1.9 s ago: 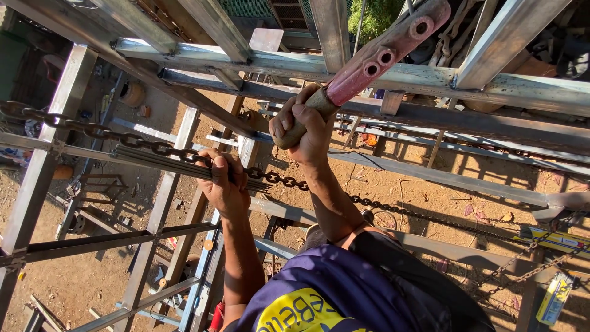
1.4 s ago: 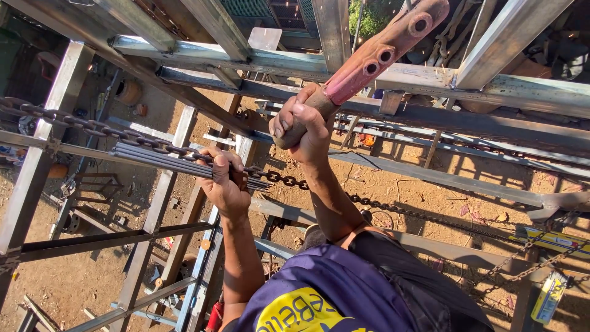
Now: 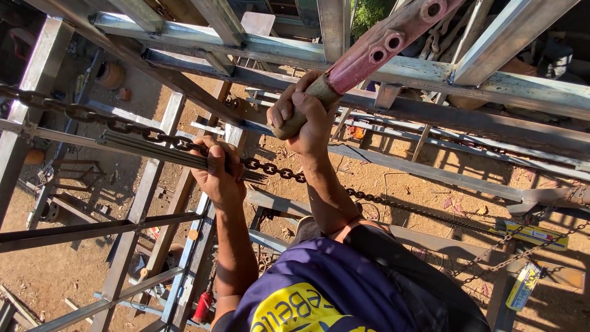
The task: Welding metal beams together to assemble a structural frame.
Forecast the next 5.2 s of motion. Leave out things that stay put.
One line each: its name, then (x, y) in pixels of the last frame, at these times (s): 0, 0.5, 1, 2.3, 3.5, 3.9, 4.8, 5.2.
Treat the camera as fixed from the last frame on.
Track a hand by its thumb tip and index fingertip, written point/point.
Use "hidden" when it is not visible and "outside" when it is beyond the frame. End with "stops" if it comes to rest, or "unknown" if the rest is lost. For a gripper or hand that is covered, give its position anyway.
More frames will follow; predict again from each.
pink welding electrode holder: (367, 61) (423, 85) (465, 177) (465, 144) (415, 147) (409, 145) (403, 135) (413, 137)
bundle of grey welding rods: (179, 157) (170, 156) (180, 171) (374, 160) (396, 181) (393, 179) (397, 171) (399, 172)
left hand: (214, 144)/(216, 148) (212, 144)/(213, 147) (211, 152)/(204, 143) (377, 169)/(367, 176) (384, 174)/(407, 172) (385, 174)/(402, 172) (392, 167)/(402, 163) (394, 169)/(404, 163)
right hand: (294, 95)/(297, 92) (343, 114)/(343, 110) (396, 202)/(413, 211) (442, 175)/(443, 170) (392, 180)/(411, 190) (392, 173)/(408, 181) (391, 163)/(409, 163) (399, 170)/(410, 168)

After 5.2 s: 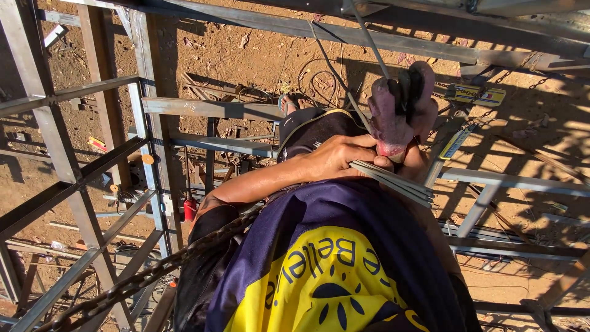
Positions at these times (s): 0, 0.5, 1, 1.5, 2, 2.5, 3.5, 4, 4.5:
pink welding electrode holder: (400, 114) (390, 111) (392, 114) (400, 114) (387, 111) (394, 112) (391, 110) (393, 111) (388, 107)
left hand: (378, 176)/(389, 162) (377, 175)/(387, 161) (380, 177)/(383, 167) (380, 174)/(381, 164) (381, 174)/(380, 164) (380, 176)/(381, 164) (381, 172)/(378, 164) (377, 171)/(375, 164) (381, 172)/(380, 163)

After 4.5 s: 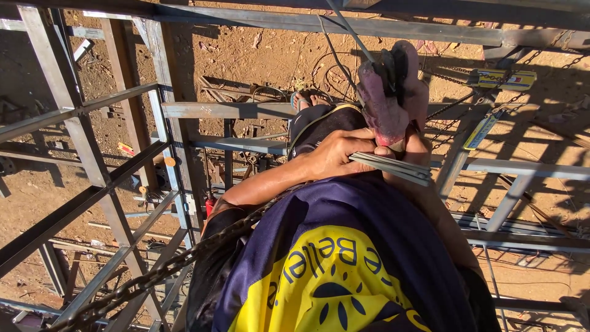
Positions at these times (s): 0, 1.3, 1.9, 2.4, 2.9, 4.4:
pink welding electrode holder: (390, 100) (395, 100) (409, 99) (397, 95) (405, 96) (394, 94)
right hand: (378, 145)/(397, 128) (382, 147)/(398, 136) (385, 148)/(397, 146) (382, 143)/(394, 139) (388, 144)/(398, 142) (382, 142)/(394, 136)

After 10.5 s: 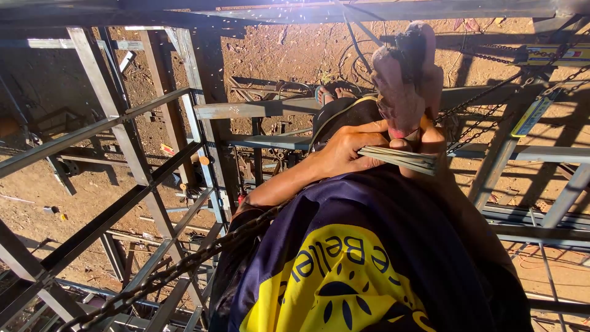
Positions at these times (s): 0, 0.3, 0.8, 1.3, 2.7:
pink welding electrode holder: (405, 85) (402, 85) (395, 83) (393, 83) (399, 133)
bundle of grey welding rods: (393, 157) (393, 157) (391, 155) (390, 156) (362, 104)
left hand: (391, 160)/(390, 152) (394, 162)/(392, 152) (388, 160)/(386, 151) (393, 160)/(390, 152) (339, 126)/(338, 119)
right hand: (393, 140)/(407, 126) (394, 137)/(405, 132) (386, 134)/(399, 129) (392, 133)/(404, 131) (383, 176)/(398, 179)

